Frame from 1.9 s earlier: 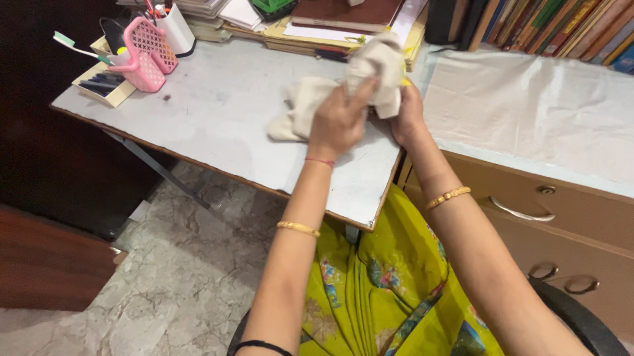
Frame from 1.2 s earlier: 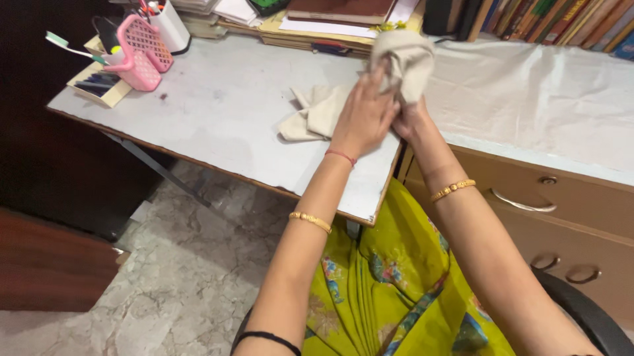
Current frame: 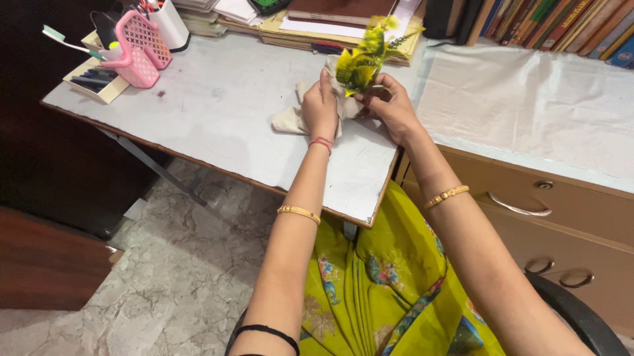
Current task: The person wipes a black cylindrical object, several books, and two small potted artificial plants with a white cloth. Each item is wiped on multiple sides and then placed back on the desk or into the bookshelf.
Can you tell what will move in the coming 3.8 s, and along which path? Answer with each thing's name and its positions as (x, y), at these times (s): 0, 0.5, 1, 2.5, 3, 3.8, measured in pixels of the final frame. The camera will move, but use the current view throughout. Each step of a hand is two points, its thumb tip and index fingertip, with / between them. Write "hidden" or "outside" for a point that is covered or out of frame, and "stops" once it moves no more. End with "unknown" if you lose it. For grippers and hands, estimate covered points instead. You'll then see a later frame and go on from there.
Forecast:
white cloth: (307, 107) (334, 90) (295, 106) (293, 108) (332, 58) (266, 123)
yellow-green artificial plant in white pot: (365, 64) (404, 54) (381, 60) (390, 74) (368, 109) (390, 75)
left hand: (326, 73)/(334, 87) (358, 82)/(353, 67) (329, 72)/(330, 77) (332, 96)/(335, 65) (355, 88)/(360, 74) (320, 99)/(327, 82)
right hand: (360, 96)/(366, 82) (376, 74)/(384, 62) (375, 79)/(385, 65) (406, 81)/(392, 82) (366, 102)/(373, 77) (397, 92)/(402, 73)

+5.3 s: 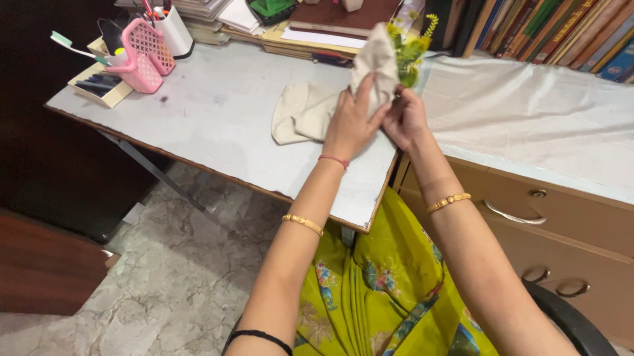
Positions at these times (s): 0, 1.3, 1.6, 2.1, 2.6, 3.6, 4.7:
white cloth: (327, 101) (308, 112) (336, 99) (466, 44) (471, 24) (408, 71) (339, 79)
yellow-green artificial plant in white pot: (408, 57) (383, 69) (417, 60) outside outside hidden hidden
pink-orange artificial flowers in white pot: (352, 4) (352, 4) (352, 4) (352, 4) (352, 4) (352, 4) outside
left hand: (385, 106)/(370, 75) (360, 89)/(352, 97) (392, 68)/(388, 78) outside outside (378, 39)/(378, 46) (308, 44)/(312, 52)
right hand: (396, 86)/(385, 76) (369, 102)/(430, 62) (402, 99)/(467, 59) outside outside outside (335, 48)/(351, 11)

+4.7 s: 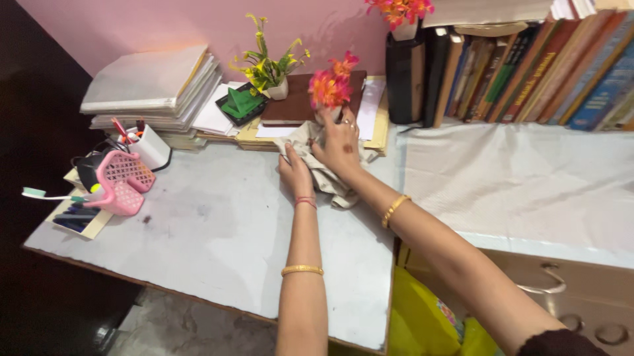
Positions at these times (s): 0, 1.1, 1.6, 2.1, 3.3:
white cloth: (322, 168) (353, 200) (360, 198) (339, 212) (350, 185)
pink-orange artificial flowers in white pot: (332, 89) hidden (390, 173) (363, 179) (398, 168)
left hand: (287, 144)/(291, 146) (354, 218)/(347, 200) (367, 225)/(360, 207) (333, 201)/(324, 192) (373, 212)/(352, 192)
right hand: (313, 143)/(323, 109) (358, 202)/(352, 184) (371, 177)/(364, 175) (372, 176)/(371, 171) (384, 183)/(390, 172)

